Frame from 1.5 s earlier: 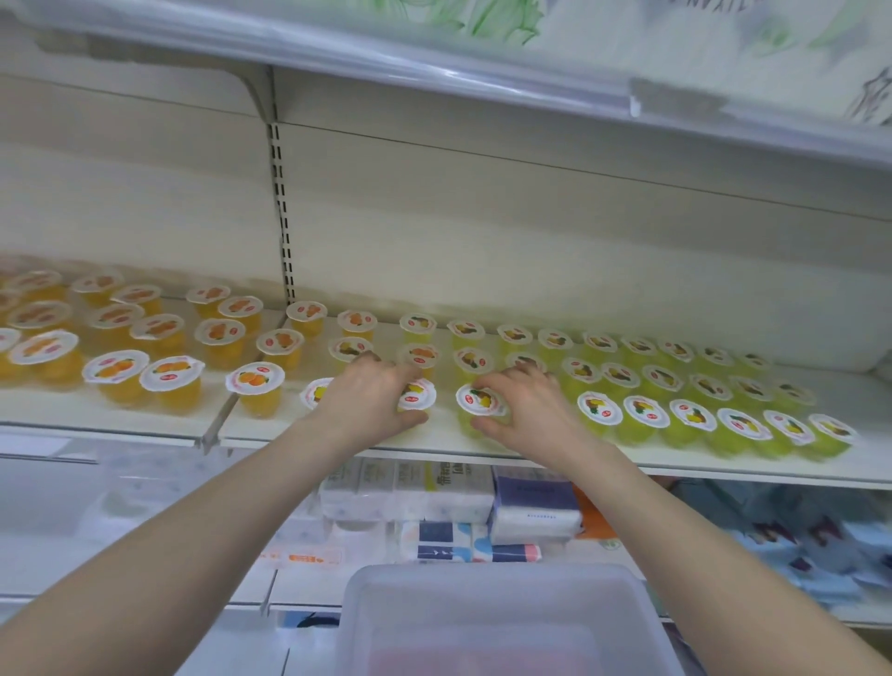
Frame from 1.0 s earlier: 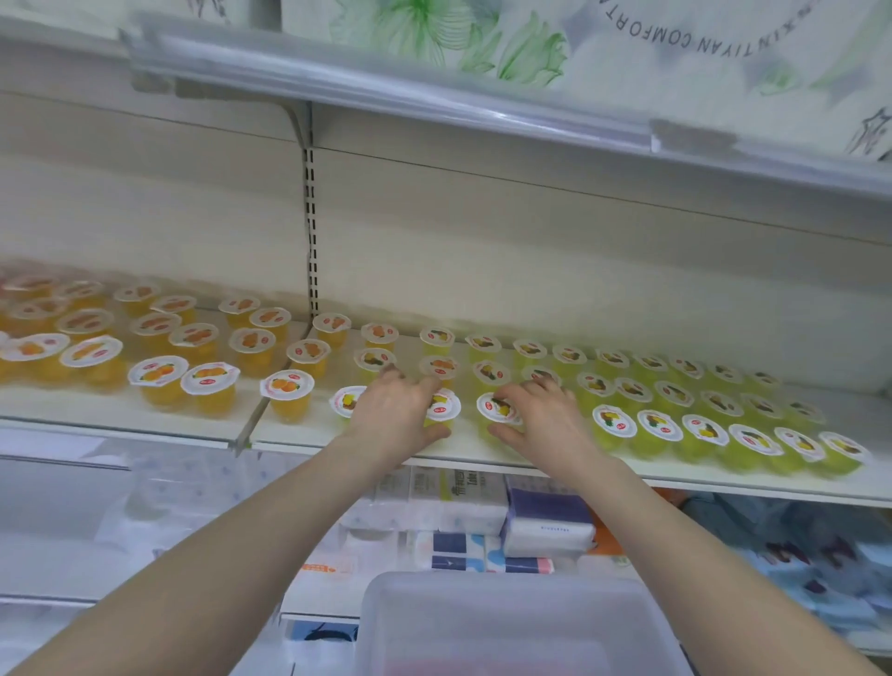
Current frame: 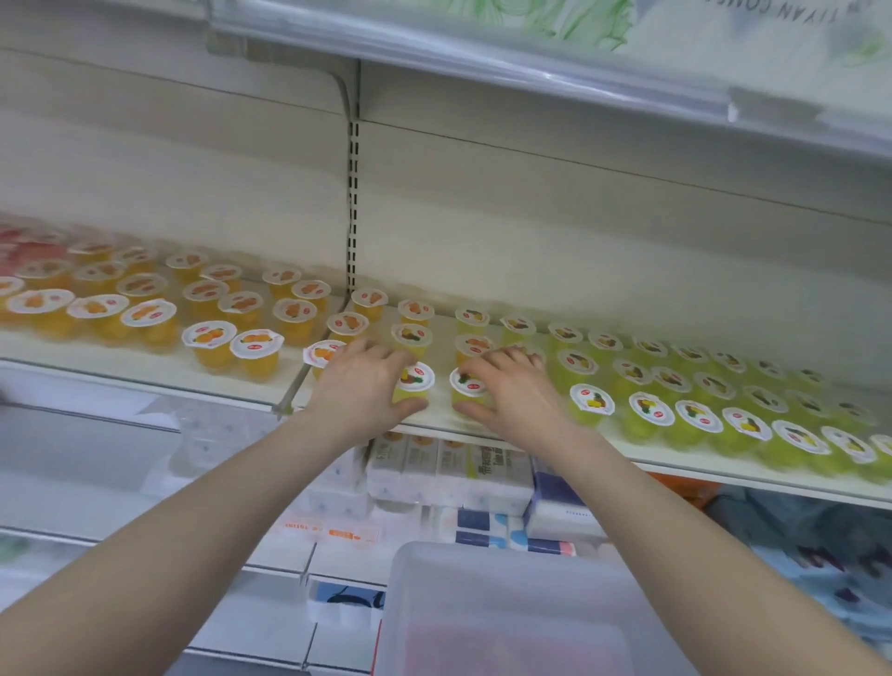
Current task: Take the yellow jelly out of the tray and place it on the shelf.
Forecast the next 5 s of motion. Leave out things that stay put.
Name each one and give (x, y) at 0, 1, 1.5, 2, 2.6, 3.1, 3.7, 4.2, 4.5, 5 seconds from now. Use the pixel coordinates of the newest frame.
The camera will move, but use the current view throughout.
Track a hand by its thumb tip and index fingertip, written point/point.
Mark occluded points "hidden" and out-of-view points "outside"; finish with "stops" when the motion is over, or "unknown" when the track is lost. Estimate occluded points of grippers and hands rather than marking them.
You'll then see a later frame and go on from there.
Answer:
yellow jelly cup with orange-print lid: (323, 357) (323, 357) (323, 357) (323, 357) (323, 357) (323, 357) (323, 357) (323, 357) (334, 357) (359, 366)
yellow jelly cup with orange-print lid: (347, 326) (347, 326) (347, 326) (347, 326) (347, 326) (347, 326) (355, 322) (365, 328) stops
left hand: (425, 395)/(410, 358) (423, 350)/(409, 316) (432, 323)/(417, 304) (435, 316)/(422, 299) (386, 292)/(383, 278) (383, 301)/(377, 289) (365, 338)/(367, 310) (372, 331)/(374, 305) (347, 374)/(347, 341) (363, 387)/(365, 346)
right hand: (459, 400)/(465, 373) (469, 348)/(473, 355) (469, 333)/(472, 336) (473, 318)/(468, 315) (451, 304)/(450, 296) (418, 308)/(423, 303) (400, 336)/(419, 325) (413, 334)/(430, 327) (385, 374)/(408, 361) (397, 384)/(416, 359)

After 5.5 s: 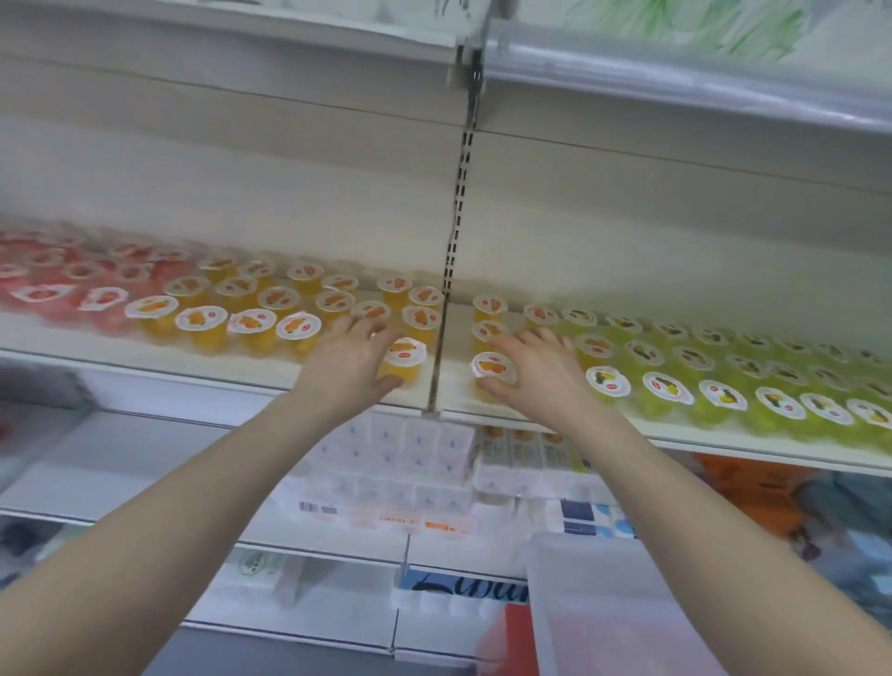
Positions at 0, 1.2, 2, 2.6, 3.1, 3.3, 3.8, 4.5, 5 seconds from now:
left hand: (396, 383)/(397, 334) (429, 360)/(420, 327) (426, 328)/(427, 305) (443, 299)/(435, 285) (432, 276)/(426, 261) (388, 268)/(385, 253) (355, 279)/(363, 269) stops
right hand: (480, 377)/(490, 336) (472, 336)/(490, 327) (467, 329)/(482, 317) (474, 302)/(485, 293) (469, 288)/(481, 277) (446, 273)/(449, 261) (386, 281)/(396, 269) (382, 277)/(391, 268) (369, 295)/(379, 286)

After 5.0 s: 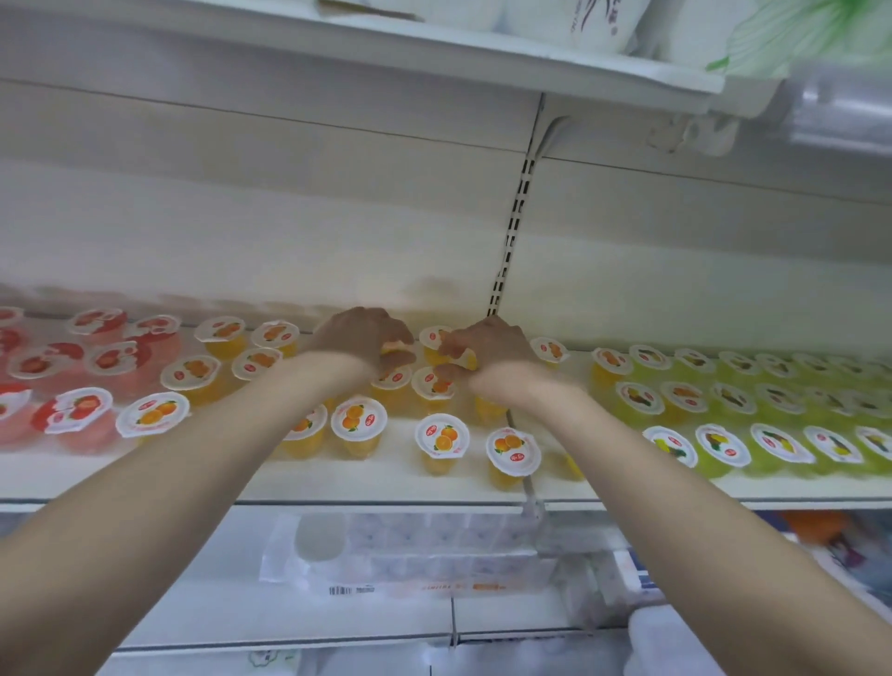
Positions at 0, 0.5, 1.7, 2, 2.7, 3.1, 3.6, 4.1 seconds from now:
yellow jelly cup with orange-print lid: (358, 424) (358, 424) (385, 450) (381, 438) (381, 438) (381, 438) (385, 439) (375, 442)
left hand: (413, 352)/(414, 334) (399, 390)/(405, 364) (399, 434)/(396, 402) (394, 395)/(396, 361) (390, 392)/(395, 378) (387, 448)/(387, 416) (388, 467)/(389, 413) (368, 477)/(361, 396)
right hand: (437, 367)/(440, 350) (438, 392)/(444, 374) (485, 429)/(478, 401) (502, 452)/(504, 419) (448, 390)/(451, 382) (423, 392)/(438, 371) (425, 427)/(440, 407) (427, 457)/(436, 412)

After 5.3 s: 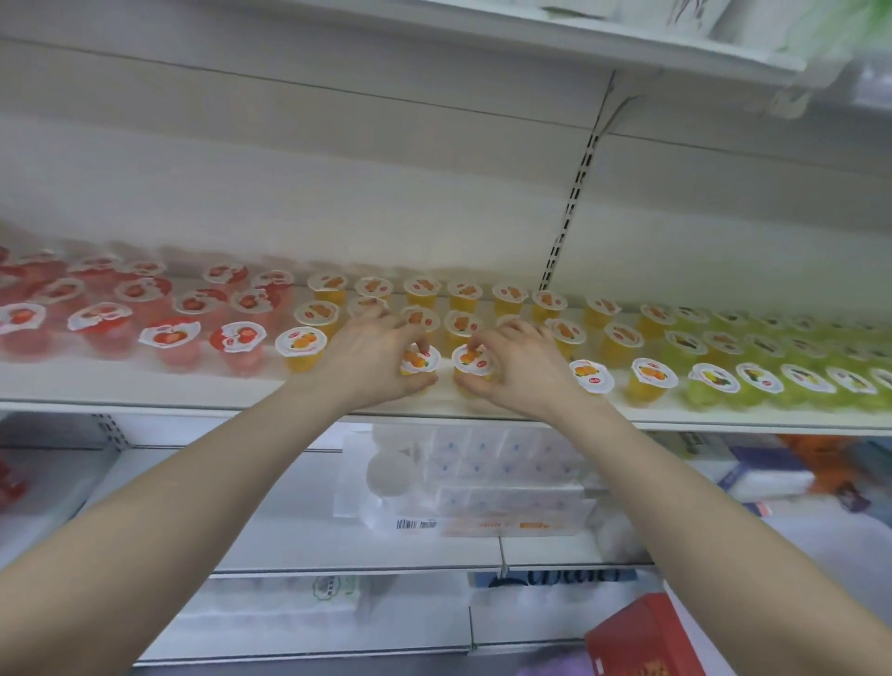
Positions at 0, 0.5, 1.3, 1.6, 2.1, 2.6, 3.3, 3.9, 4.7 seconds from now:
left hand: (433, 373)/(417, 350) (434, 323)/(425, 301) (387, 306)/(381, 292) (333, 354)/(327, 331) (308, 365)/(326, 329) (318, 348)/(319, 328) (321, 317)/(332, 295) (315, 377)/(324, 340) (328, 283)/(332, 265)
right hand: (461, 372)/(476, 349) (452, 329)/(463, 311) (445, 309)/(447, 297) (364, 349)/(378, 339) (355, 372)/(367, 346) (348, 364)/(368, 346) (358, 317)/(370, 302) (336, 362)/(359, 339) (392, 282)/(401, 272)

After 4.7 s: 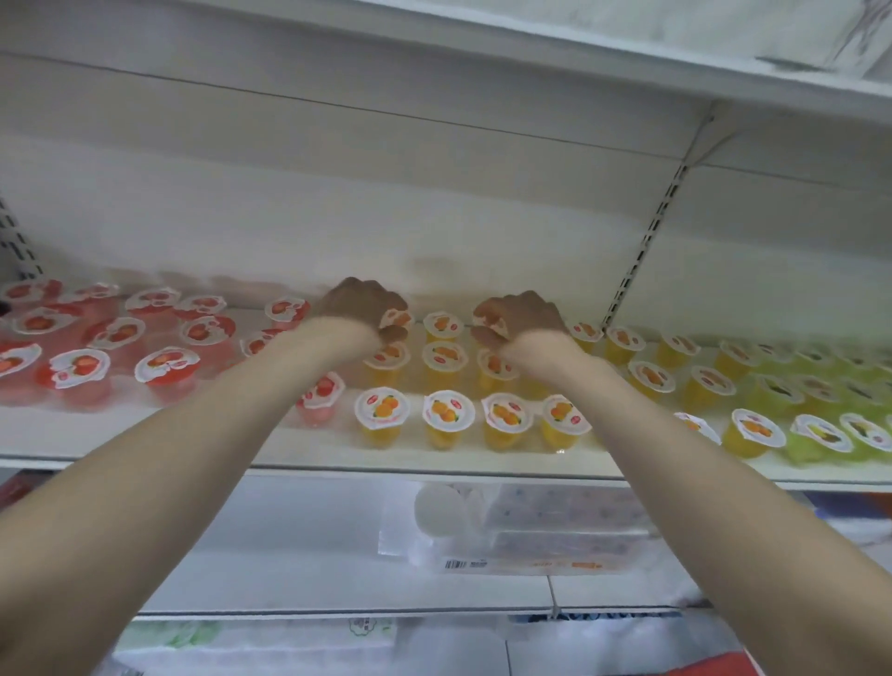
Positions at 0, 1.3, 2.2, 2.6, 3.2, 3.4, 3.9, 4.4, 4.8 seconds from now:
left hand: (406, 326)/(405, 305) (409, 367)/(415, 332) (300, 307)/(306, 287) (301, 310)/(308, 297) (295, 310)/(304, 295) (296, 311)/(304, 291) (280, 344)/(287, 331) (273, 348)/(265, 346) (261, 347)/(275, 333)
right hand: (473, 326)/(478, 312) (425, 368)/(437, 335) (324, 308)/(343, 294) (304, 309)/(342, 303) (315, 301)/(342, 294) (311, 301)/(337, 283) (304, 337)/(333, 328) (307, 339)/(330, 349) (316, 344)/(326, 341)

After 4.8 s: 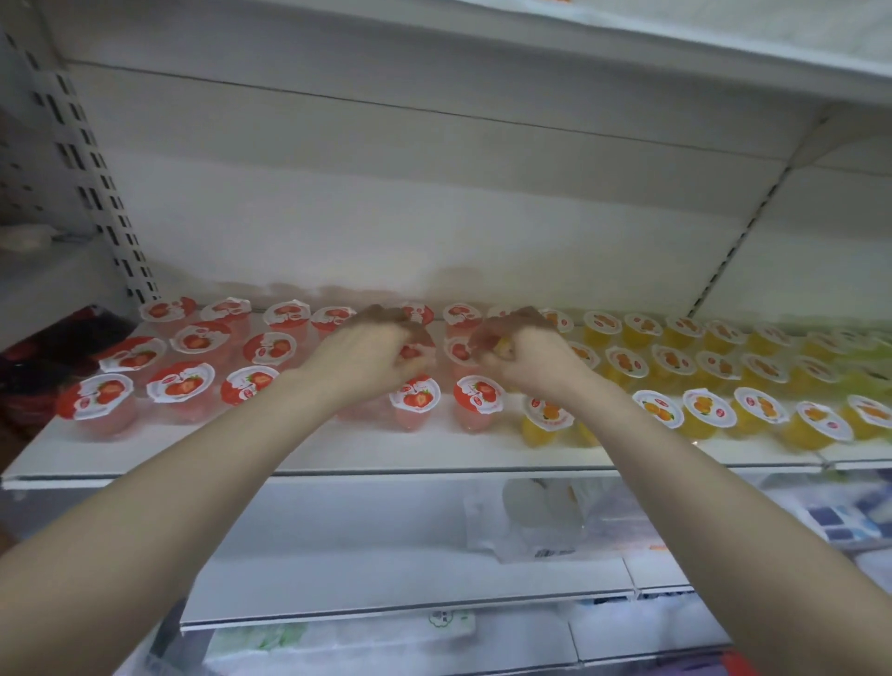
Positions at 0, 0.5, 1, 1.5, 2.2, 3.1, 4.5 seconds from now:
red strawberry jelly cup: (338, 384) (338, 384) (338, 384) (344, 382) (346, 407) stops
red strawberry jelly cup: hidden (352, 344) (352, 344) (352, 344) (352, 344) (362, 340) (342, 358)
red strawberry jelly cup: (333, 319) (333, 319) (333, 319) (333, 319) (333, 319) hidden (361, 304)
left hand: (432, 358)/(432, 343) (425, 415)/(431, 379) (425, 426)/(428, 384) (351, 407)/(341, 365) (343, 421)/(340, 401) (363, 355)/(372, 338) (370, 308)/(371, 295)
right hand: (475, 352)/(474, 348) (465, 417)/(469, 374) (468, 427)/(474, 387) (405, 416)/(411, 371) (397, 423)/(405, 376) (396, 355)/(405, 345) (398, 306)/(405, 292)

